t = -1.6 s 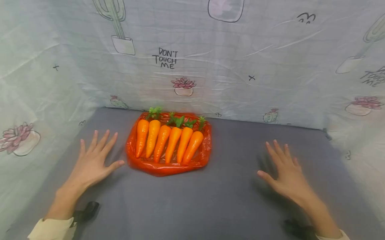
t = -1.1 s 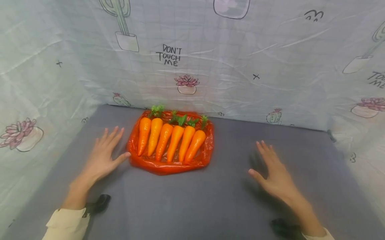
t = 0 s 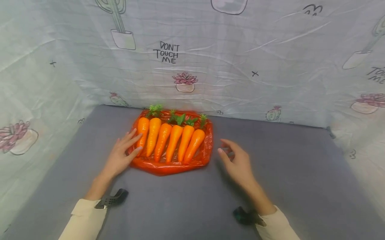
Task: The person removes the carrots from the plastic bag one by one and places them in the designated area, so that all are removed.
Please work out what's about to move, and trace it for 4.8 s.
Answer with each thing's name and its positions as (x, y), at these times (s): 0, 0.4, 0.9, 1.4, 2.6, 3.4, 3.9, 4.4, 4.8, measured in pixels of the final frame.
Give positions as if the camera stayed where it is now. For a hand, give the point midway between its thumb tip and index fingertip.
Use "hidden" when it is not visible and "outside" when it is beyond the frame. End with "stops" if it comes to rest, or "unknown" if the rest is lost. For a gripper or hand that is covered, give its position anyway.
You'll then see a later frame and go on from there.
orange toy carrot: (195, 143) (195, 143) (195, 143) (195, 143) (195, 143) (195, 142) (196, 141) (198, 138) (200, 135)
right hand: (218, 146) (210, 144) (203, 140) (199, 139) (195, 137) (196, 136) (197, 136) (200, 132) (203, 129)

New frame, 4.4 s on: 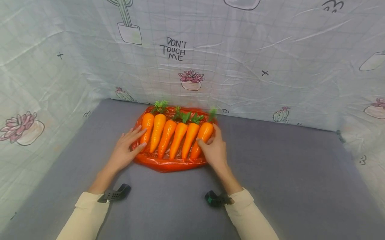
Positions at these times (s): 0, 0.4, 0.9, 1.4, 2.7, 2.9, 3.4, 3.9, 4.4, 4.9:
orange toy carrot: (203, 137) (205, 134) (210, 132) (223, 133) (226, 140) stops
right hand: (205, 131) (208, 128) (213, 125) (225, 126) (228, 133) (228, 133) (226, 133) (225, 132) (228, 131) (230, 129)

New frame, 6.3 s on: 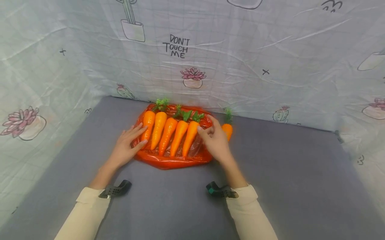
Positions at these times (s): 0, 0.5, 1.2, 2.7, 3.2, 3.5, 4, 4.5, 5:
orange toy carrot: (190, 135) (190, 135) (190, 135) (191, 135) (192, 135) (192, 135) (198, 130) (211, 126) (230, 129)
right hand: (202, 121) (194, 126) (191, 131) (190, 130) (192, 130) (194, 130) (200, 125) (214, 121) (234, 125)

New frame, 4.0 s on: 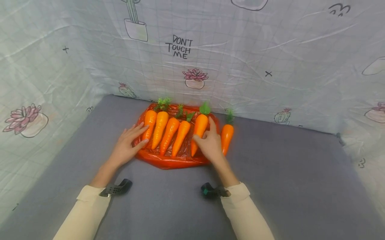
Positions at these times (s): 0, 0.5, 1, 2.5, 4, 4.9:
orange toy carrot: (199, 131) (212, 127) (231, 131) (237, 137) stops
right hand: (201, 126) (215, 122) (235, 126) (239, 134) stops

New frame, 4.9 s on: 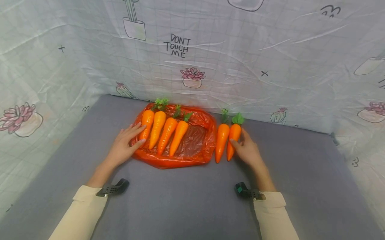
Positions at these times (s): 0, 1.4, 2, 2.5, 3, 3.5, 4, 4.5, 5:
right hand: (236, 134) (229, 122) (206, 123) (193, 125) (188, 128) (184, 132) (181, 131) stops

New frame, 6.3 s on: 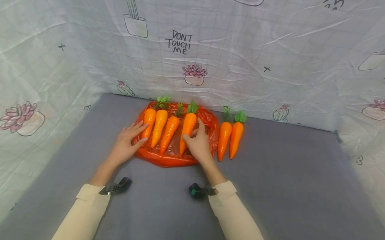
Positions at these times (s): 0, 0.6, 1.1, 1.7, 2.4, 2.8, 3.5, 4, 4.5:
orange toy carrot: (188, 129) (201, 123) (219, 122) (237, 125) (252, 132) (253, 136) (248, 138) stops
right hand: (191, 126) (205, 119) (223, 118) (242, 122) (257, 128) (256, 133) (246, 133) stops

